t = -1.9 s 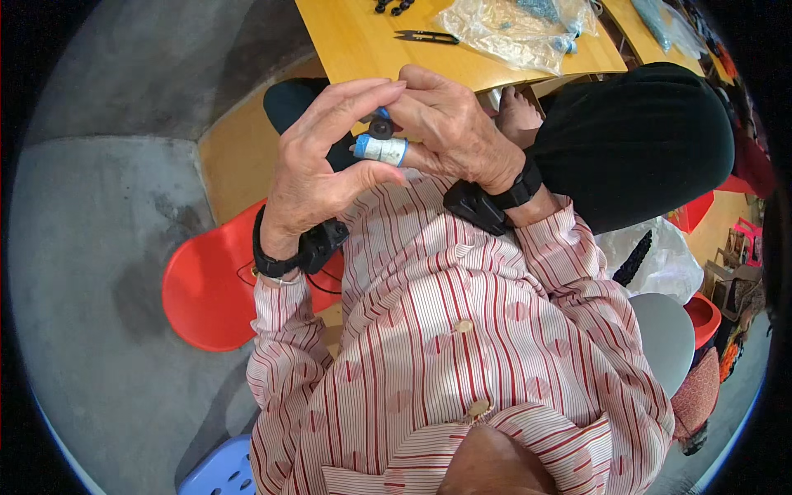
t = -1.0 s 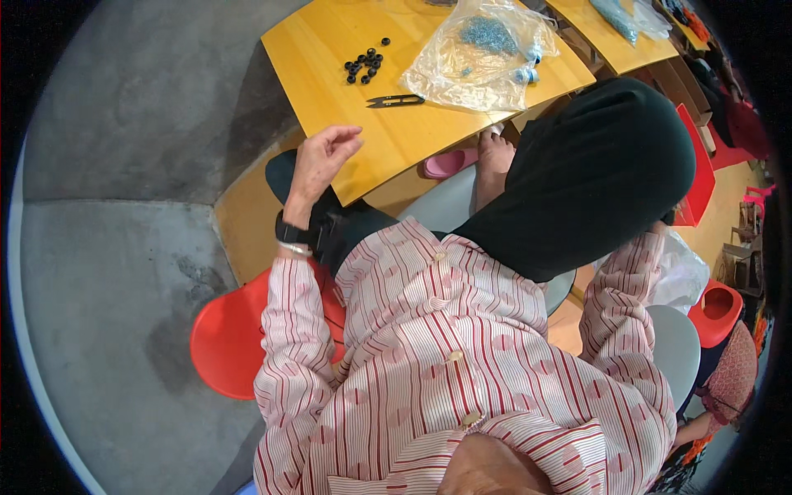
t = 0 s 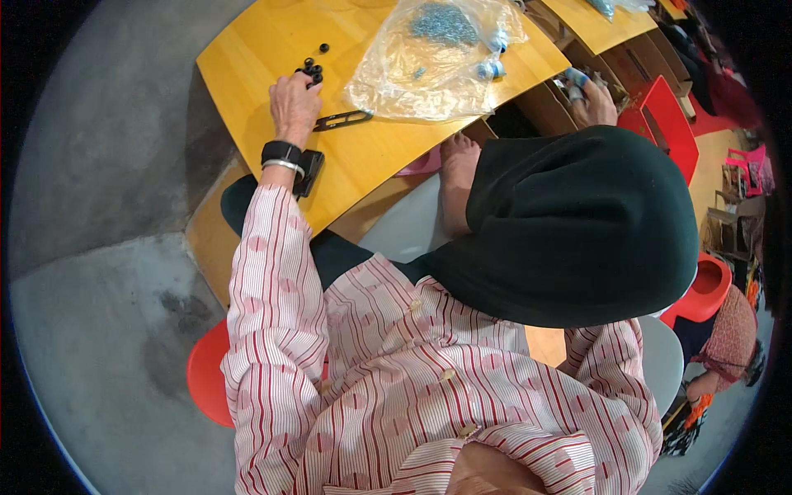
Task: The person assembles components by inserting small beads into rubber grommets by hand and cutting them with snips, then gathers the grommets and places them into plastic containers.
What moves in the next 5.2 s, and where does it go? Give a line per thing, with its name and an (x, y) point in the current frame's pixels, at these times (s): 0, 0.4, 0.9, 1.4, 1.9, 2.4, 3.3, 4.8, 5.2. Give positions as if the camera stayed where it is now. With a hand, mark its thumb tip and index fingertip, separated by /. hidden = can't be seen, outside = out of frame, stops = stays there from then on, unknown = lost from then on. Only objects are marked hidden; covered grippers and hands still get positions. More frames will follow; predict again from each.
black rubber grommet: (304, 106) (309, 107) (332, 124) (339, 125) (335, 130) (336, 131) (315, 118) (293, 109) (302, 105)
left hand: (318, 87)/(308, 83) (312, 109)/(307, 110) (340, 138)/(337, 134) (347, 145)/(346, 138) (342, 149)/(341, 143) (344, 150)/(343, 145) (313, 139)/(320, 134) (306, 132)/(322, 118) (315, 126)/(326, 117)
right hand: (577, 91)/(573, 79) (468, 66)/(455, 55) (470, 62)/(458, 48) (460, 59)/(448, 44) (445, 60)/(431, 49) (429, 64)/(402, 55) (431, 51)/(422, 45) (353, 58)/(331, 29) (320, 91)/(305, 77)

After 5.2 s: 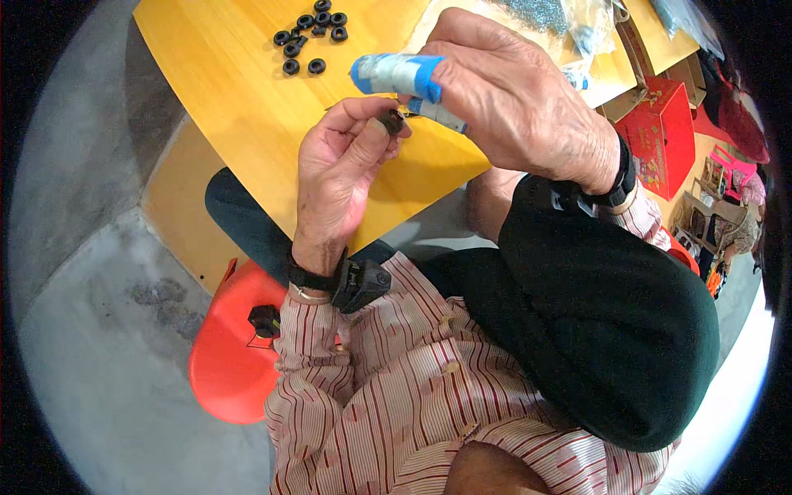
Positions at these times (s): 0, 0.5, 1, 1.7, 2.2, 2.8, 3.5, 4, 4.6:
black rubber grommet: (391, 121) (395, 118) (385, 137) (375, 138) (378, 134) (330, 101) (335, 100) (344, 101) (362, 109)
small black plastic insert: (318, 31) (318, 31) (318, 31) hidden hidden (339, 119) (351, 113) (361, 113) (369, 99)
left hand: (377, 126)/(390, 104) (380, 120)/(392, 99) (372, 135)/(378, 116) (372, 145)/(375, 126) (377, 142)/(380, 123) (333, 106)/(319, 90) (337, 112)/(321, 85) (337, 112)/(333, 86) (367, 123)/(355, 94)
right hand: (431, 105)/(412, 69) (436, 127)/(386, 74) (435, 138)/(412, 127) (333, 31)/(319, 14) (350, 34)/(320, 21) (365, 110)/(337, 86) (381, 114)/(339, 45) (392, 113)/(345, 73) (395, 95)/(360, 22)

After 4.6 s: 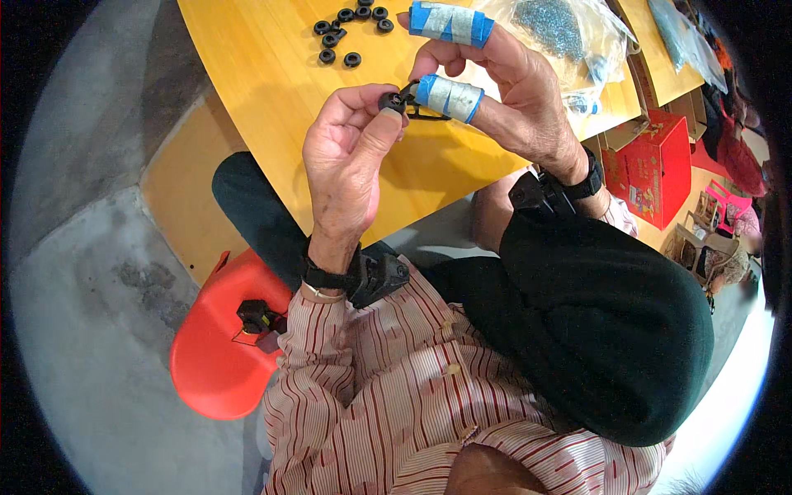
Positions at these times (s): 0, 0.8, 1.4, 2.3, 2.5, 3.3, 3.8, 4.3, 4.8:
black rubber grommet: (391, 104) (391, 107) (390, 110) (406, 110) (408, 111) (415, 114) (418, 125) (415, 121) (415, 117)
small black plastic insert: (407, 92) (401, 100) (401, 102) (406, 96) (410, 98) (424, 97) (422, 111) (420, 104) hidden
left hand: (395, 118)/(386, 89) (398, 120)/(386, 92) (393, 118)/(388, 101) (396, 110)/(405, 96) (398, 110)/(409, 97) (385, 110)/(407, 107) (400, 120)/(417, 122) (395, 110)/(415, 108) (406, 109)/(424, 104)
right hand: (428, 93)/(408, 21) (416, 102)/(389, 34) (418, 107)/(390, 51) (431, 111)/(410, 69) (431, 116)/(408, 72) (419, 122)/(399, 71) (419, 139)/(396, 84) (421, 123)/(403, 73) (428, 127)/(419, 89)

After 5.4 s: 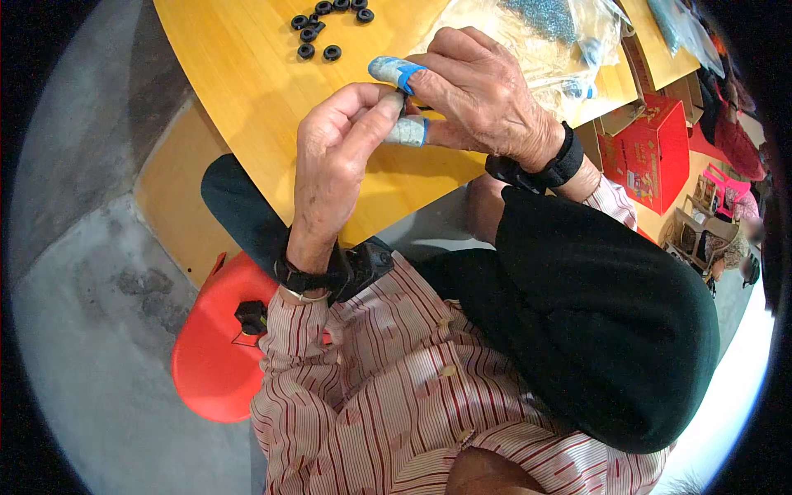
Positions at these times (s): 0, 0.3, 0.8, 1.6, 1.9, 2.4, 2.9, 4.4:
black rubber grommet: (402, 108) (403, 106) (406, 108) (411, 111) (407, 113) (406, 121) (408, 136) (395, 119)
small black plastic insert: hidden hidden hidden hidden (413, 98) (410, 107) (415, 118) hidden
left hand: (389, 100)/(405, 101) (393, 98)/(408, 100) (397, 99)/(408, 98) (401, 109)/(412, 99) (375, 100)/(394, 91) (432, 177)/(418, 65) (434, 198)/(421, 83) (394, 127)/(393, 111)
right hand: (422, 120)/(412, 87) (420, 122)/(409, 85) (420, 116)/(402, 78) (409, 122)/(402, 75) (405, 121)/(404, 74) (406, 136)/(416, 89) (396, 165)/(428, 108) (411, 87)/(433, 95)

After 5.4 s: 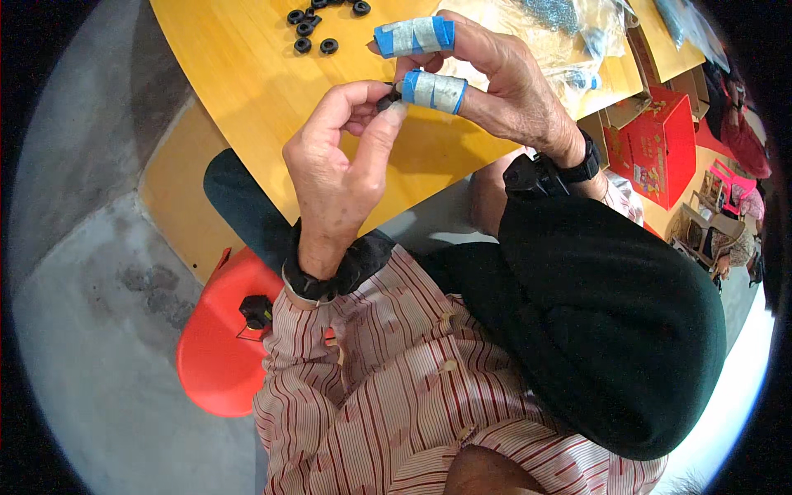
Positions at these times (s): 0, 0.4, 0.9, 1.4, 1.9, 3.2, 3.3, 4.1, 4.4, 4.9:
black rubber grommet: (387, 101) (391, 104) (388, 102) (395, 86) (404, 100) (409, 101) (413, 102) (406, 105) (410, 104) (415, 107)
small black plastic insert: (396, 90) (400, 90) (404, 87) (408, 84) hidden hidden hidden hidden hidden (414, 96)
left hand: (393, 112)/(385, 92) (397, 118)/(389, 91) (394, 112)/(388, 93) (394, 97)/(391, 84) (404, 104)/(405, 94) stops
right hand: (411, 92)/(380, 43) (420, 92)/(391, 43) (413, 94)/(390, 49) (418, 63)/(415, 38) (415, 93)/(417, 64) (437, 116)/(413, 69) (438, 120)/(414, 71) (442, 117)/(404, 67) (445, 107)/(415, 68) (427, 121)/(410, 79)

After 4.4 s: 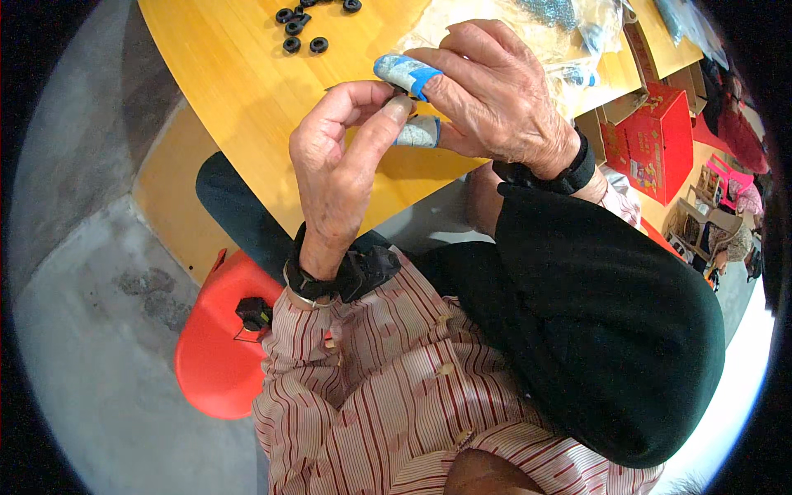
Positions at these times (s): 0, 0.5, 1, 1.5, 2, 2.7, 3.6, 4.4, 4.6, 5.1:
black rubber grommet: (403, 104) (409, 107) (398, 118) (400, 122) (404, 118) hidden hidden hidden hidden hidden
small black plastic insert: hidden (408, 96) (402, 102) (403, 110) (405, 112) hidden hidden hidden hidden hidden
black rubber grommet: (351, 5) (351, 5) (351, 5) (351, 5) (351, 5) (351, 5) (351, 5) (355, 15) (365, 21) (399, 69)
left hand: (399, 105)/(399, 95) (389, 110)/(398, 98) (420, 161)/(400, 59) (413, 159)/(410, 77) (408, 151)/(412, 77) (280, 95)/(286, 64) (273, 19)/(273, 13) (355, 22)/(353, 11) (359, 29)/(357, 11) (396, 87)/(393, 56)
right hand: (440, 106)/(408, 67) (421, 121)/(403, 78) (411, 134)/(404, 90) (414, 140)/(415, 102) (420, 137)/(414, 102) (629, 104)/(642, 100) (634, 135)/(643, 123) (613, 92)/(617, 72) (591, 78)/(594, 57) (543, 49)/(510, 26)

